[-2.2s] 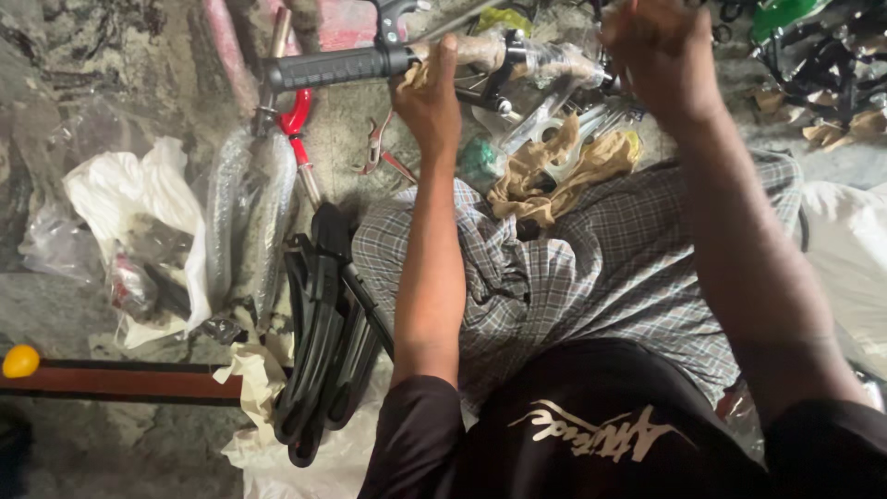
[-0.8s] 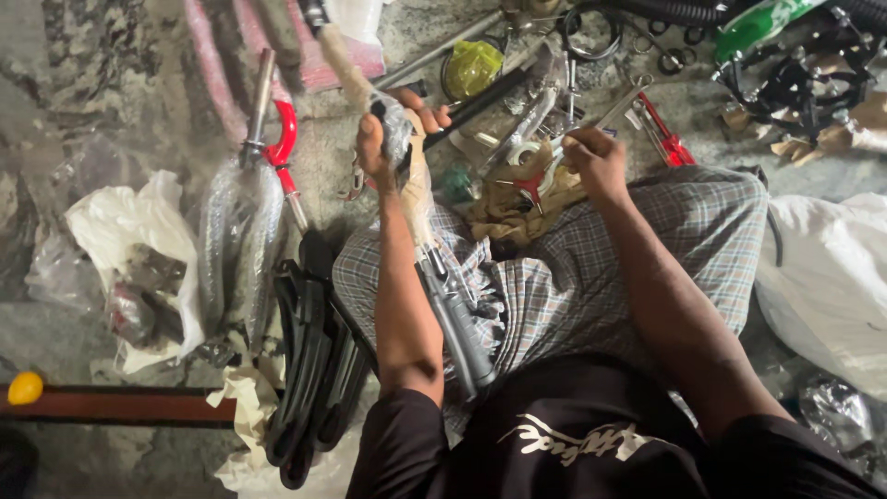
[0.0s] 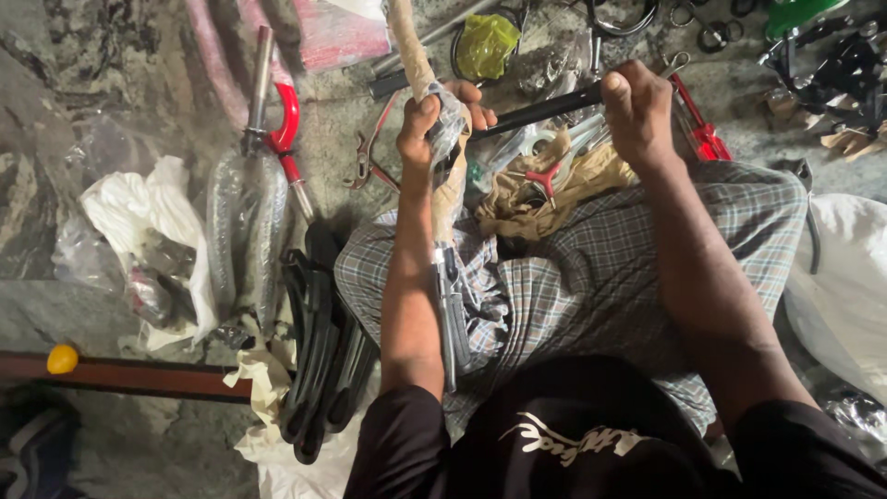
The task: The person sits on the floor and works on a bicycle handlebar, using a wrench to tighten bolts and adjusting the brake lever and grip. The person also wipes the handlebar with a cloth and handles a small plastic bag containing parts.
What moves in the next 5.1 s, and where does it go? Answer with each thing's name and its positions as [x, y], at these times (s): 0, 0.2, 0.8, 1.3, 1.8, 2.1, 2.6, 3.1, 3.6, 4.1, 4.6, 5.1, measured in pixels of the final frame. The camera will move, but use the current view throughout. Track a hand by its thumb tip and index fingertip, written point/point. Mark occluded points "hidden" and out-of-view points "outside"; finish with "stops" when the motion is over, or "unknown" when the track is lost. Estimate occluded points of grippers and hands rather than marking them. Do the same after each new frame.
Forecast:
wrapped handlebar with black stem and grips: [446, 128] [453, 129] [375, 121] [337, 117] [370, 108] [393, 119] [451, 124] [459, 124] [455, 128] [483, 144] [522, 137] outside
crumpled tan cloth: [552, 191] [552, 191] [552, 191] [562, 166] [626, 107] [628, 122] stops
black plastic stem cap: hidden hidden hidden hidden [532, 197] [547, 175] [645, 64] [627, 54] [607, 75] [585, 128] [615, 134] outside
left hand: [428, 102]/[472, 95] [435, 104]/[476, 92] [338, 91]/[374, 78] [294, 102]/[334, 72] [334, 93]/[380, 71] [364, 96]/[405, 77] [433, 97]/[467, 86] [440, 100]/[476, 90] [438, 105]/[474, 97] [480, 116]/[502, 112] [540, 106]/[563, 102] outside
right hand: [607, 82]/[610, 90] [604, 71]/[613, 100] [503, 155]/[493, 142] [540, 218]/[535, 203] [548, 164]/[546, 156] [553, 171]/[549, 162] [663, 47]/[662, 36] [628, 56]/[621, 37] [592, 109]/[595, 68] [572, 156]/[569, 105] [590, 157]/[607, 102] [855, 222]/outside

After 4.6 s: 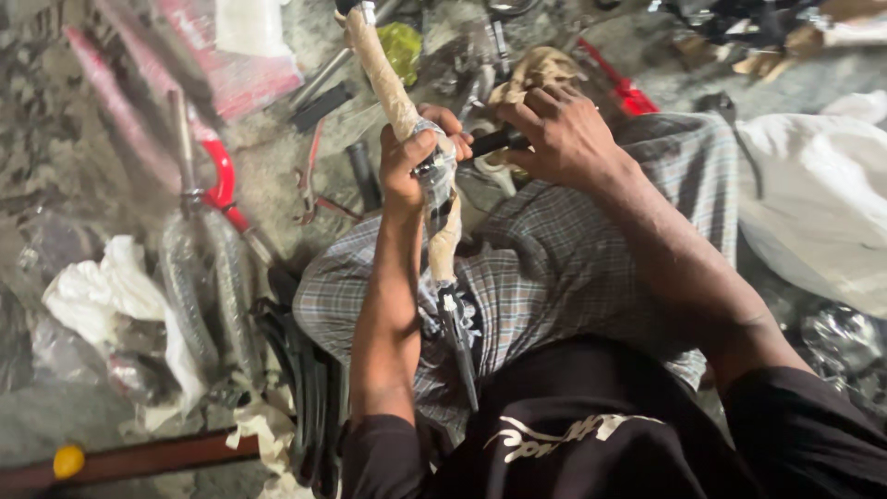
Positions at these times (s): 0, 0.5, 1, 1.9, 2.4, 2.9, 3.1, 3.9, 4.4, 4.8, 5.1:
wrapped handlebar with black stem and grips: [434, 159] [810, 126] outside outside [834, 69] [768, 112] stops
paper-wrapped handlebar with brake levers: hidden hidden outside outside hidden hidden hidden [360, 179] [347, 205] [341, 215] [341, 215]
black plastic stem cap: [516, 137] [828, 159] outside hidden hidden hidden hidden hidden hidden hidden hidden
small clear bag of dark parts: [464, 73] [464, 73] [464, 73] [464, 73] [464, 73] [464, 73] [469, 84] [440, 95] stops
left hand: [426, 136]/[452, 123] outside outside [879, 27]/outside [504, 97]/[486, 63] [431, 94]/[409, 73] [456, 117]/[431, 88] [397, 173]/[394, 163] [392, 200]/[395, 194] [309, 135]/[287, 121] [321, 142]/[297, 130]
right hand: [502, 163]/[500, 108] [766, 163]/[825, 129] outside unknown

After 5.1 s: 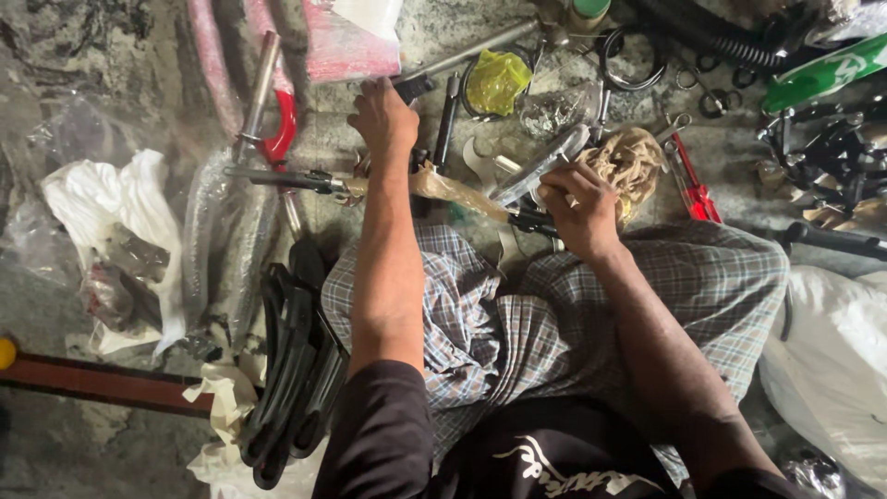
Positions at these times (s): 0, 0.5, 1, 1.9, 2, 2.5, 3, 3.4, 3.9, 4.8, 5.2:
paper-wrapped handlebar with brake levers: [427, 183] [427, 183] [427, 183] [428, 164] [428, 162] [366, 143] [355, 142] [354, 144] [345, 146] [353, 116] [341, 111]
black ribbed rubber grip: [410, 89] [419, 66] [572, 184] [604, 138] [608, 136] [661, 246] [628, 231] [617, 226] [584, 229] [623, 169] [606, 186]
left hand: [402, 108]/[385, 87] [429, 83]/[405, 75] [557, 211]/[546, 164] [546, 207]/[530, 205] [547, 199]/[535, 200] [442, 142]/[465, 131] [425, 139]/[462, 138] [431, 142]/[460, 146] [419, 148]/[452, 148] [391, 92]/[400, 100] [391, 98]/[406, 110]
right hand: [545, 189]/[545, 180] [563, 182]/[566, 172] [561, 210]/[574, 171] [599, 167]/[604, 142] [606, 166]/[609, 138] [636, 282]/[667, 233] [602, 257]/[615, 209] [590, 247]/[591, 213] [579, 222]/[567, 222] [609, 171]/[593, 173] [519, 226]/[521, 216]

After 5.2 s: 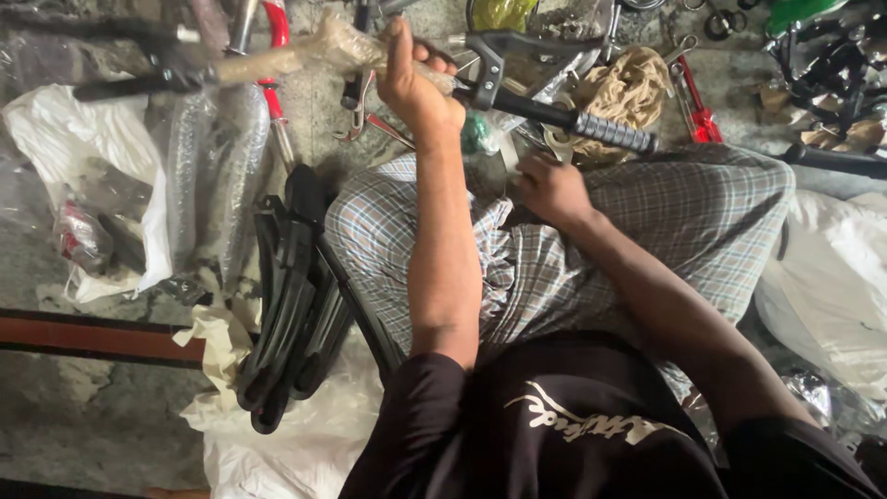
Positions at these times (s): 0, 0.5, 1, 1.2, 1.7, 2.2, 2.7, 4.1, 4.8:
paper-wrapped handlebar with brake levers: [337, 44] [346, 90] [348, 84] [354, 82] [352, 75] [335, 82] [320, 81] [326, 81] [326, 85]
black ribbed rubber grip: [614, 133] [642, 81] [660, 75] [666, 80] [655, 66] [638, 72] [603, 75] [594, 78] [598, 68]
large flat silver wrench: [507, 152] [507, 152] [562, 143] [638, 119] [741, 60] [817, 101] [672, 75] [680, 34] [671, 27]
plastic-wrapped silver crank arm: [561, 80] [534, 118] [556, 131] stops
left hand: [395, 29]/[410, 46] [383, 46]/[394, 55] [369, 54]/[390, 38] [386, 55]/[407, 41] [479, 46]/[503, 36] [454, 34]/[487, 62] [440, 30]/[472, 62] [487, 45]/[511, 80] [445, 72]/[434, 70]
right hand: [519, 180]/[520, 170] [510, 172]/[518, 140] [553, 156]/[546, 137] [594, 145]/[600, 123] [678, 114]/[700, 77] [731, 111]/[723, 114] [661, 103]/[661, 94] [639, 69]/[629, 61] [641, 80]/[652, 53]

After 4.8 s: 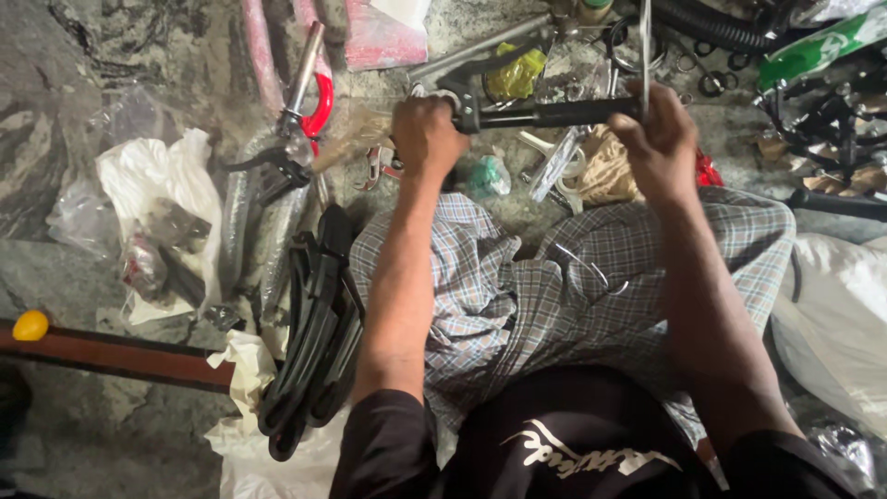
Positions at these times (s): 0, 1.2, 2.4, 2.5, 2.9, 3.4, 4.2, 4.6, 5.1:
black ribbed rubber grip: [589, 112] [563, 110] [547, 94] [551, 90] [538, 99] stops
large flat silver wrench: [646, 76] [630, 114] [726, 96] [700, 99] [596, 111] [586, 123] [709, 103] [607, 121] [714, 105]
left hand: [462, 121]/[453, 119] [466, 106]/[447, 109] [462, 101]/[449, 102] [463, 103]/[449, 102] [468, 100]/[447, 101] [472, 110]/[445, 109] [467, 109]/[445, 106] [462, 109]/[449, 103] [462, 102]/[448, 105]
right hand: [621, 118]/[632, 97] [684, 117]/[686, 116] [652, 130]/[649, 118] [642, 133]/[644, 117] [626, 124]/[623, 114] [644, 113]/[640, 118] [659, 124]/[655, 132] [623, 125]/[612, 129] [618, 136]/[614, 136]

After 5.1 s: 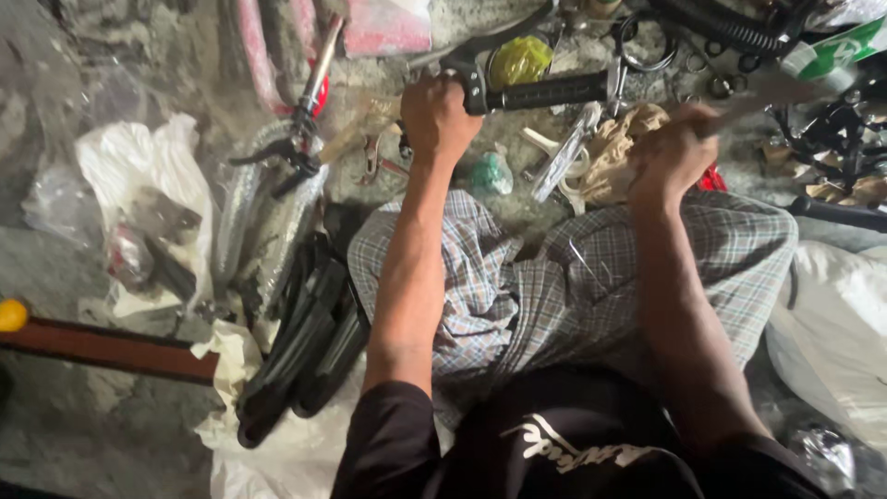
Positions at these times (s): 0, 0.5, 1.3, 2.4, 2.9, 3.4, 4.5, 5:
paper-wrapped handlebar with brake levers: [371, 111] [377, 119] [387, 117] [408, 113] [409, 67] hidden [459, 171] [439, 129]
black ribbed rubber grip: [556, 91] [550, 103] [563, 107] [604, 99] hidden hidden [369, 89] [338, 45]
large flat silver wrench: [741, 108] [581, 146] [596, 164] stops
left hand: [474, 94]/[460, 98] [487, 96]/[467, 98] [496, 119]/[480, 96] [440, 136]/[418, 99] [424, 86]/[397, 72] unknown
right hand: [632, 134]/[628, 135] [600, 148]/[603, 143] [577, 130]/[586, 102] [606, 124]/[607, 94] [653, 119]/[659, 104] [521, 231]/[523, 174] [593, 235]/[577, 215] [717, 142]/[627, 161]

